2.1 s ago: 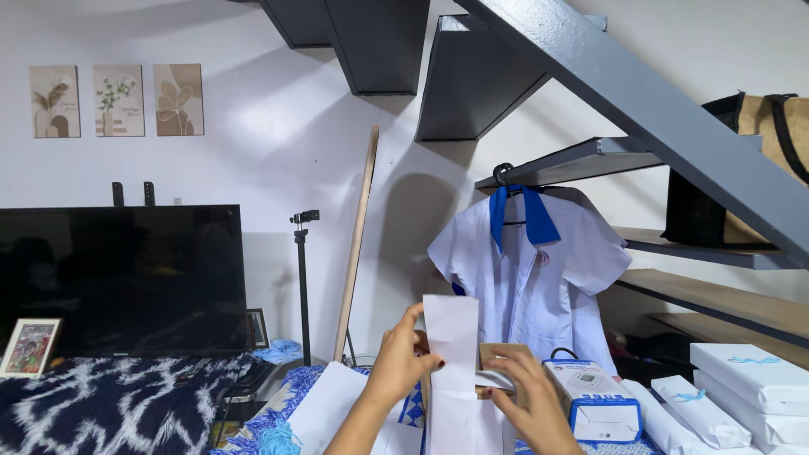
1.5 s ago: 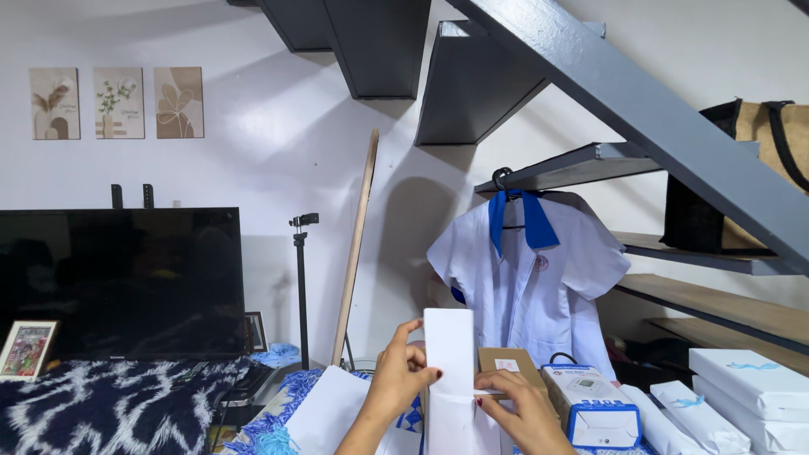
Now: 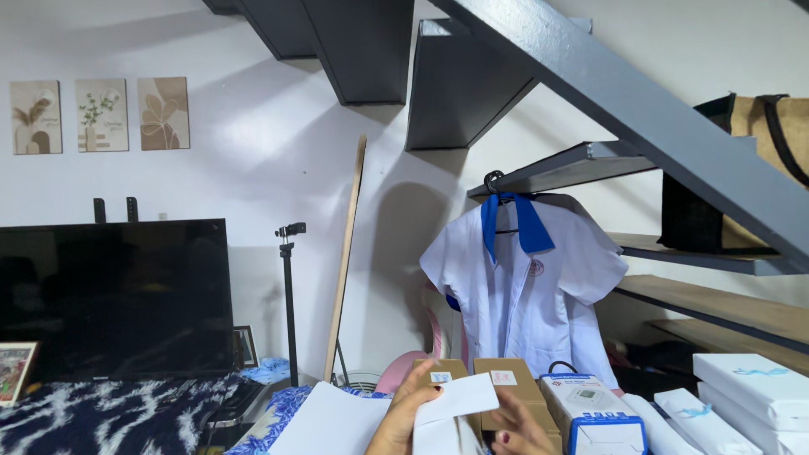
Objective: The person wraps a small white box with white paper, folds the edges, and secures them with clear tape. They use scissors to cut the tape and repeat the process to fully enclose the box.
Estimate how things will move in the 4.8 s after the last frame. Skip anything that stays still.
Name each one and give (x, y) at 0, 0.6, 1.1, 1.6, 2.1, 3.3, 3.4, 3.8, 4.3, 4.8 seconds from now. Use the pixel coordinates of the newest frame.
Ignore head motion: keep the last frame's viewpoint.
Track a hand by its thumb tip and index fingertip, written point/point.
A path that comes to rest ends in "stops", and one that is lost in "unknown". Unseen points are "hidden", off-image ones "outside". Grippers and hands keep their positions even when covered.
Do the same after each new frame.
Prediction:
box wrapped in white paper: (449, 427) (449, 442) (456, 434) (457, 439) (458, 443) (466, 448) (468, 449) (470, 444) (466, 445) (469, 452)
left hand: (435, 388)/(437, 357) (469, 397)/(469, 339) (450, 390)/(460, 341) (450, 394)/(461, 349) (453, 398)/(465, 352) (478, 394)/(479, 345) (480, 398)/(477, 346) (456, 393)/(469, 345) (465, 388)/(469, 339) (480, 382)/(477, 338)
right hand: (500, 430)/(498, 388) (469, 445)/(473, 406) (477, 421)/(481, 395) (476, 419)/(483, 409) (473, 422)/(479, 408) (482, 412)/(494, 397) (481, 412)/(495, 397) (481, 411)/(484, 408) (477, 411)/(485, 400) (482, 405)/(491, 395)

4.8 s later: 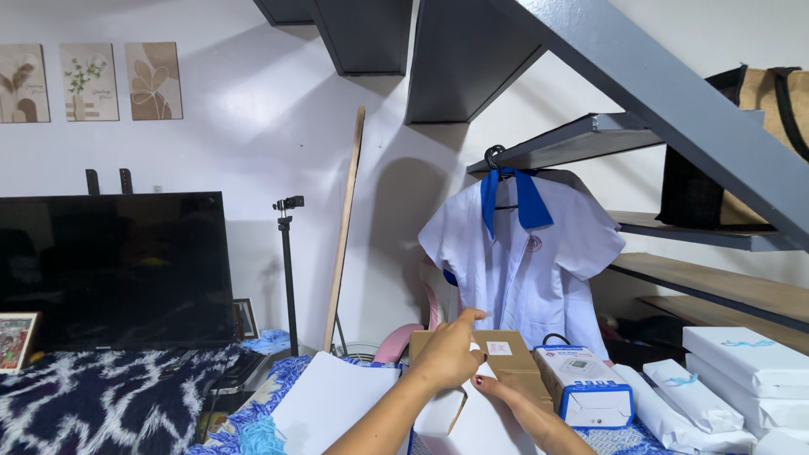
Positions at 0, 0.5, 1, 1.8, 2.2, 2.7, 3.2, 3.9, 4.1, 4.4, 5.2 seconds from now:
box wrapped in white paper: (470, 422) (474, 424) (477, 427) (474, 412) (485, 401) (497, 398) (500, 411) (490, 405) (493, 404) (494, 403) (475, 410)
left hand: (482, 356)/(480, 314) (472, 350)/(475, 313) (479, 349)/(482, 311) (485, 367)/(476, 329) (469, 364)/(466, 314) (482, 401)/(477, 321) (492, 402)/(472, 329) (485, 408)/(461, 338) (492, 410)/(468, 338) (489, 412)/(475, 345) (510, 371)/(512, 366)
right hand: (484, 378)/(491, 370) (480, 375)/(479, 381) (483, 371)/(478, 374) (491, 387)/(490, 363) (507, 385)/(498, 369) (519, 391)/(517, 373) (508, 406)/(506, 374) (527, 414)/(511, 396) (528, 417)/(520, 396) (529, 421)/(521, 388) (514, 418)/(516, 399)

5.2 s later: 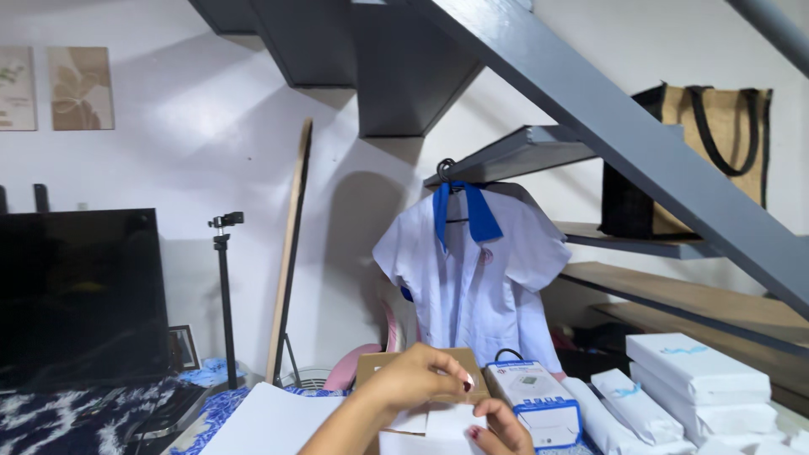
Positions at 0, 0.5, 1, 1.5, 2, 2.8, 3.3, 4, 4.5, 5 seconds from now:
left hand: (463, 392)/(465, 386) (482, 411)/(484, 404) (478, 409)/(484, 402) (483, 413)/(488, 404) (482, 416)/(496, 403) (479, 417)/(489, 405) (479, 413)/(488, 404) (474, 412)/(484, 402) (471, 410)/(480, 395) (423, 410)/(436, 347)
right hand: (476, 435)/(477, 415) (464, 431)/(469, 403) (465, 431)/(468, 404) (464, 430)/(469, 403) (466, 428)/(473, 395) (484, 422)/(475, 421) (487, 429)/(495, 420) (483, 432)/(481, 425) (483, 450)/(478, 450) (470, 453)/(471, 416)

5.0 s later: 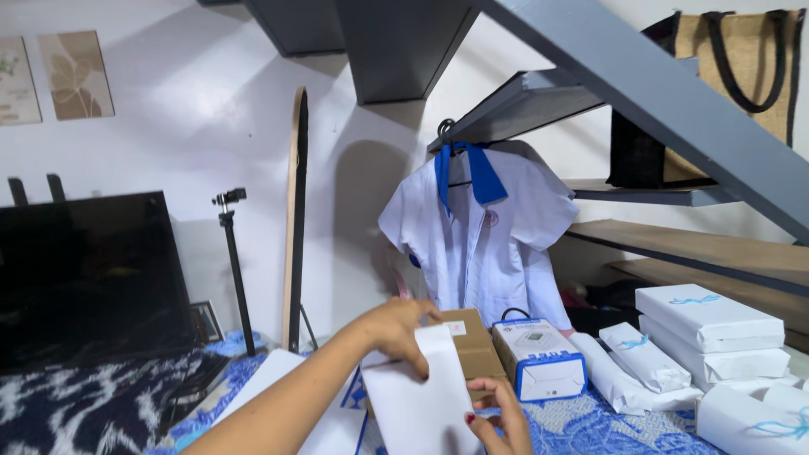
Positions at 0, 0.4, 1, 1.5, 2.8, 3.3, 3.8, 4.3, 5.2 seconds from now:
left hand: (419, 379)/(433, 318) (419, 372)/(414, 326) (419, 438)/(433, 452) outside outside/(402, 439) outside outside outside outside
right hand: (471, 421)/(471, 385) (445, 423)/(458, 433) outside outside outside/(433, 448) (455, 447)/(451, 448) (468, 443)/(450, 440) (460, 438)/(461, 441) (449, 438)/(446, 441)

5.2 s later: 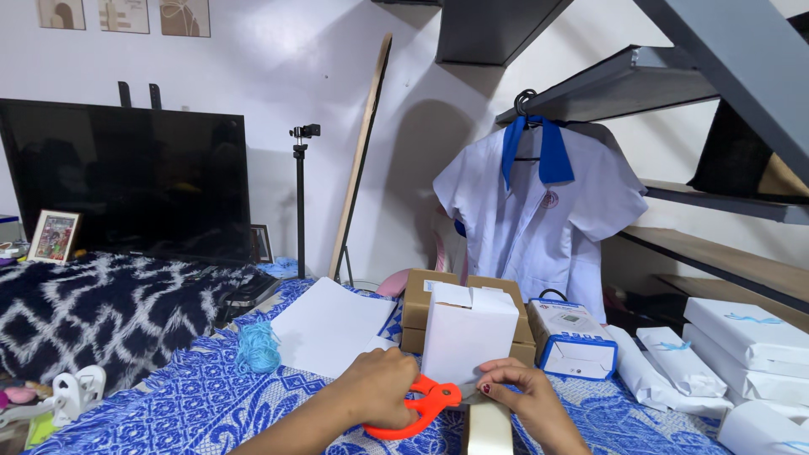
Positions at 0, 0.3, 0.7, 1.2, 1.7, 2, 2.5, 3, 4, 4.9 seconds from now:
box wrapped in white paper: (469, 337) (469, 337) (469, 337) (469, 337) (484, 339) (489, 340) (482, 341) (493, 351) (461, 380) (457, 389)
orange-handled scissors: (436, 398) (433, 396) (399, 418) hidden hidden hidden hidden hidden hidden hidden
piece of clear tape: hidden (483, 391) (505, 380) (489, 385) hidden hidden hidden hidden (468, 352) (469, 366)
left hand: (406, 414)/(396, 388) (403, 411)/(401, 386) (383, 407)/(373, 385) (485, 374)/(484, 370) (444, 316)/(441, 301) (469, 347)/(432, 287) (473, 356)/(436, 292) (471, 353)/(455, 279) (466, 344)/(470, 346) (472, 358)/(471, 366)
right hand: (484, 388)/(480, 391) (483, 391)/(479, 394) (509, 373)/(502, 365) (491, 390)/(493, 345) unknown

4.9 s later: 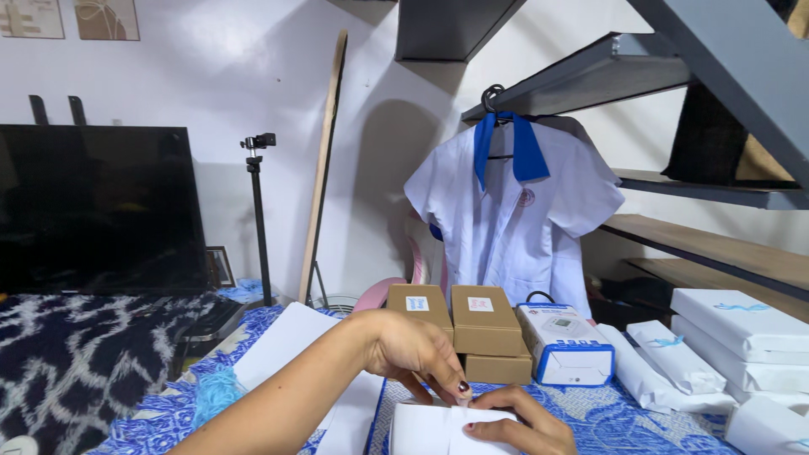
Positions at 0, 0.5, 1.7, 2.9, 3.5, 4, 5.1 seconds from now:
box wrapped in white paper: (449, 432) (446, 431) (444, 430) (448, 427) (450, 426) (470, 415) (471, 362)
left hand: (463, 392)/(463, 401) (462, 402)/(462, 405) (454, 398)/(455, 399) (458, 399)/(457, 399) (460, 403)/(462, 389) (475, 388)/(480, 374) (365, 423)/(331, 397)
right hand: (476, 444)/(470, 432) (472, 441)/(467, 433) (467, 446)/(468, 436) (473, 436)/(468, 430) (479, 435)/(472, 425) (498, 415)/(491, 402) (494, 404)/(504, 375)

